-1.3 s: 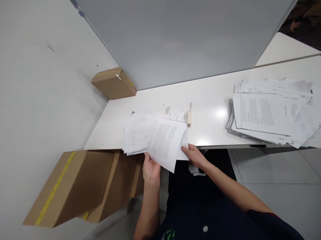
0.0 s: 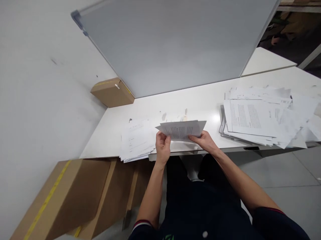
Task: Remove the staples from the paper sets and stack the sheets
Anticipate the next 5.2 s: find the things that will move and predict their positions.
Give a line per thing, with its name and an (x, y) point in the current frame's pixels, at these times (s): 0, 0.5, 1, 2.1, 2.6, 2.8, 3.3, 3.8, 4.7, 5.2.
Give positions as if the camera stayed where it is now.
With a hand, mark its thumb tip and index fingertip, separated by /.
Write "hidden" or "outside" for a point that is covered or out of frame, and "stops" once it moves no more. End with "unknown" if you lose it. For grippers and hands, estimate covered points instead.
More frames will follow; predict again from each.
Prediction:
paper set with paragraphs of text: (181, 129) (179, 127) (181, 131) (199, 149) (197, 145) (199, 144) (245, 117) (248, 117) stops
paper set with printed table: (137, 139) (137, 139) (137, 139) (137, 139) (137, 139) (137, 139) (137, 139) (137, 139) (166, 142) (190, 142)
left hand: (170, 136)/(165, 130) (171, 135)/(168, 129) (171, 137)/(169, 133) (177, 134)/(179, 127) (177, 137)/(183, 128) (176, 137)/(183, 128) (177, 136)/(179, 128) (151, 149)/(148, 145) (171, 163)/(176, 158) (152, 153)/(152, 152)
right hand: (190, 136)/(187, 132) (189, 135)/(187, 132) (191, 135)/(188, 132) (205, 155)/(202, 152) (203, 152)/(201, 151) (206, 152)/(203, 149) (254, 123)/(256, 122) (220, 133)/(220, 128) (185, 142)/(177, 144) (195, 144)/(194, 144)

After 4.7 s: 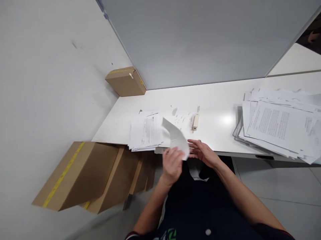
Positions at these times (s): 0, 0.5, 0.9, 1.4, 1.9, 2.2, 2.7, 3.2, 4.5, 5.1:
paper set with printed table: (177, 137) (201, 141) (192, 145) (241, 135) (191, 145) (193, 145) (196, 138) (198, 132) (209, 155) (211, 148)
left hand: (180, 159)/(184, 155) (160, 146)/(160, 145) (180, 142)/(179, 146) (171, 141)/(169, 145) (178, 143)/(180, 145) (179, 143)/(181, 147) (178, 142)/(180, 145) (183, 135)/(184, 134) (187, 136)/(187, 136) (188, 133)/(195, 126)
right hand: (196, 140)/(187, 141) (205, 144)/(204, 143) (199, 146)/(196, 146) (241, 136)/(237, 134) (198, 142)/(199, 145) (198, 142)/(199, 145) (208, 141)/(203, 136) (209, 134)/(205, 128) (216, 152)/(211, 148) (217, 148)/(213, 145)

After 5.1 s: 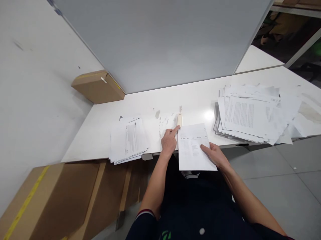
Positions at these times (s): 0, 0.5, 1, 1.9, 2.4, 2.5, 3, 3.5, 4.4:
paper set with printed table: (196, 147) (218, 134) (245, 120) stops
paper set with printed form and table: (128, 139) (128, 139) (128, 139) (135, 138) (163, 150) (165, 150) (169, 152) (167, 150) (168, 138)
left hand: (173, 135)/(178, 127) (168, 142)/(169, 134) (143, 147)/(138, 145) (144, 153)/(146, 153) (159, 155)/(159, 155) (147, 150)/(144, 149) (143, 150)/(138, 148) (151, 154)/(153, 157) (155, 142)/(156, 138)
right hand: (201, 145)/(198, 143) (226, 134)/(224, 132) (262, 121)/(276, 109) (171, 152)/(168, 148) (174, 150)/(174, 155) (177, 151)/(175, 155) (180, 152)/(178, 155) (179, 151)/(177, 154) (186, 141)/(183, 143)

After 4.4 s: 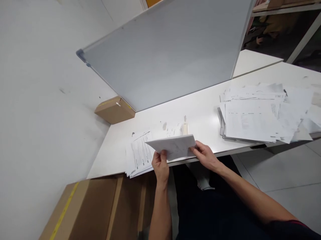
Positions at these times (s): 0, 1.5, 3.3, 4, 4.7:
paper set with printed form and table: (173, 147) (185, 144) hidden (245, 122) (245, 122)
paper set with table and bulleted page: (141, 153) (141, 153) (141, 153) (143, 148) (172, 152)
left hand: (164, 152)/(165, 148) (175, 149)/(177, 146) (160, 157)/(153, 152) (153, 159)/(155, 158) (159, 163)/(162, 160)
right hand: (192, 148)/(189, 150) (209, 144)/(204, 146) unknown

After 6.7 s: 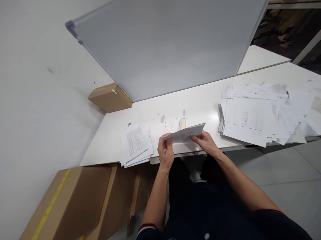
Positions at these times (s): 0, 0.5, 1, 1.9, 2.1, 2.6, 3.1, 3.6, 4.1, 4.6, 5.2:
paper set with table and bulleted page: (184, 134) (183, 134) (183, 139) (186, 135) (191, 154) (196, 153) (196, 151) (235, 125) (244, 121) stops
paper set with dense text: (137, 142) (137, 142) (137, 142) (137, 142) (137, 142) (137, 142) (137, 142) (137, 142) (137, 142) (135, 139) (141, 137)
left hand: (170, 140)/(171, 135) (172, 142)/(160, 131) (176, 144)/(177, 140) (176, 142)/(177, 139) (176, 143)/(176, 139) (177, 136)/(180, 129) (176, 138)/(182, 130) (177, 137)/(178, 130) (154, 151)/(153, 147) (142, 149)/(142, 147) (142, 147)/(142, 149)
right hand: (192, 137)/(189, 134) (202, 130)/(198, 133) (203, 135)/(196, 135) (199, 143)/(195, 141) (201, 153)/(196, 152) (204, 153)/(200, 151) (203, 151)/(199, 150) (245, 130)/(242, 128) (260, 122)/(266, 113) (193, 148)/(190, 144) (194, 147)/(191, 144)

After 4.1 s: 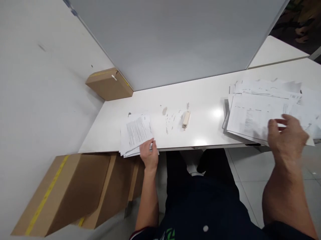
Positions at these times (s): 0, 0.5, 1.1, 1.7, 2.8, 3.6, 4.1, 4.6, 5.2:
paper set with dense text: (137, 132) (135, 130) (142, 128) (180, 140) (187, 144) (185, 142) (183, 136) (187, 125) (185, 129)
left hand: (155, 143)/(154, 139) (142, 140)/(142, 138) (142, 138)/(142, 140) (185, 163)/(189, 161) (147, 136)/(144, 141) (196, 166)/(196, 161) (167, 141)/(165, 136) (175, 129)/(174, 126) (171, 131)/(157, 121)
right hand: (272, 121)/(279, 111) (195, 142)/(192, 139) (197, 141)/(194, 139) (188, 145)/(184, 146) (195, 148)/(191, 148) (194, 146)/(190, 145) (197, 145)/(191, 141) (200, 131)/(196, 126) (206, 128)/(200, 129)

